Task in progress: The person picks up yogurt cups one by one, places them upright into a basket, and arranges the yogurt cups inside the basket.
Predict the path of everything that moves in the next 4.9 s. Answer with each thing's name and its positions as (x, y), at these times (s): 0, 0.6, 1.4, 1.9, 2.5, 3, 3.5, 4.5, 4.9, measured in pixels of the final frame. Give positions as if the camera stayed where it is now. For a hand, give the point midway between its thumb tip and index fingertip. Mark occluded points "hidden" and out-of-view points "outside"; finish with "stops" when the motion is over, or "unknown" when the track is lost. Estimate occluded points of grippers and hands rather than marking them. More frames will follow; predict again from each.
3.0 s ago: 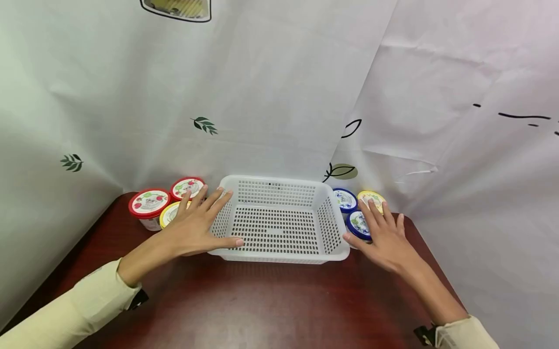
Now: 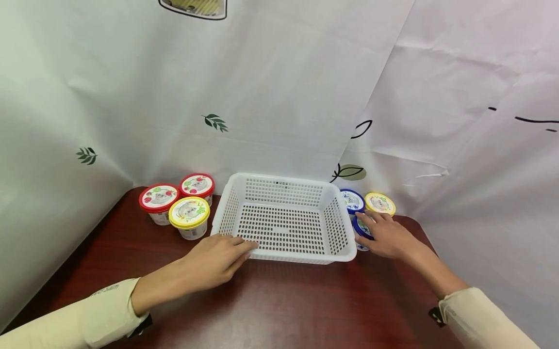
yogurt cup with blue lid: (365, 230) (365, 230) (367, 232) (368, 233) (370, 235) (373, 232) (377, 225) (375, 218) (368, 215)
right hand: (354, 229) (356, 228) (359, 230) (357, 233) (358, 235) (363, 232) (368, 224) (364, 218) (356, 215)

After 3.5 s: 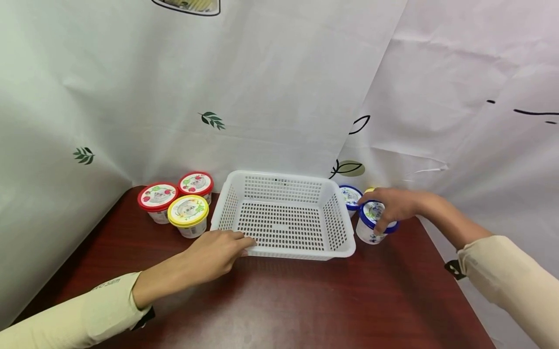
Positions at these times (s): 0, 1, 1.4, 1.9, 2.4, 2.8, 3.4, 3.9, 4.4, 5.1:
yogurt cup with blue lid: (376, 221) (373, 214) (366, 211) (357, 211) (347, 215) (340, 215) (330, 217) (323, 221) (321, 228) (321, 234)
right hand: (367, 220) (362, 214) (355, 212) (345, 214) (338, 219) (329, 217) (319, 218) (312, 223) (309, 231) (306, 237)

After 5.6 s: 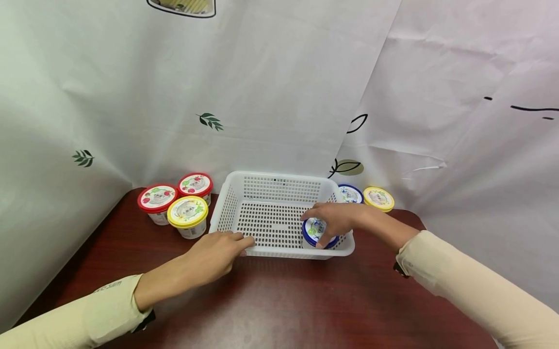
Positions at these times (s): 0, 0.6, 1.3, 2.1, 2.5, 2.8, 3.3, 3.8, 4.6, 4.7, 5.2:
right hand: (305, 236) (308, 229) (323, 217) (334, 210) (342, 208) (348, 206) (354, 205) (360, 204) (366, 202) stops

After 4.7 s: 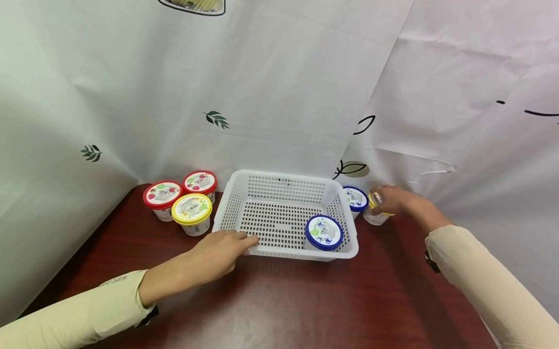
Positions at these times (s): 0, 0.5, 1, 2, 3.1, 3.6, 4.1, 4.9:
yogurt cup with yellow lid: (380, 208) (383, 211) (383, 212) (385, 214) (388, 203) (377, 197) (365, 192) (353, 187)
right hand: (370, 204) (374, 205) (375, 206) (375, 210) (377, 198) (365, 192) (352, 188) (339, 183)

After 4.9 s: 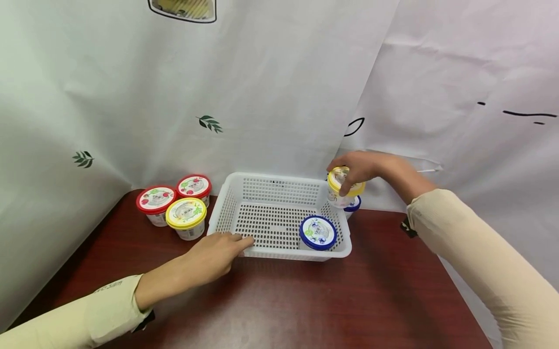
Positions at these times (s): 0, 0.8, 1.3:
yogurt cup with yellow lid: (344, 187) (334, 184) (326, 182)
right hand: (331, 184) (322, 181) (314, 179)

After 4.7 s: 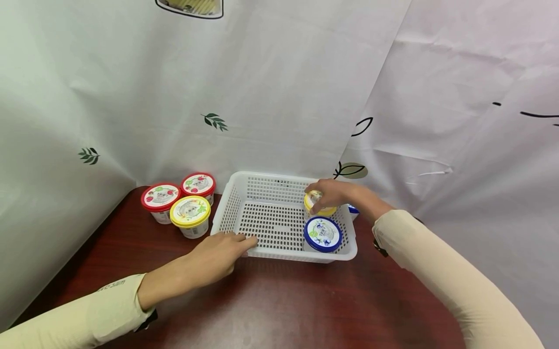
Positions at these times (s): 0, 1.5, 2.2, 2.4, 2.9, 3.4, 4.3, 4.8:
right hand: (305, 203) (306, 198) (318, 190) (322, 188) (330, 187) (339, 188) (347, 200) (344, 203)

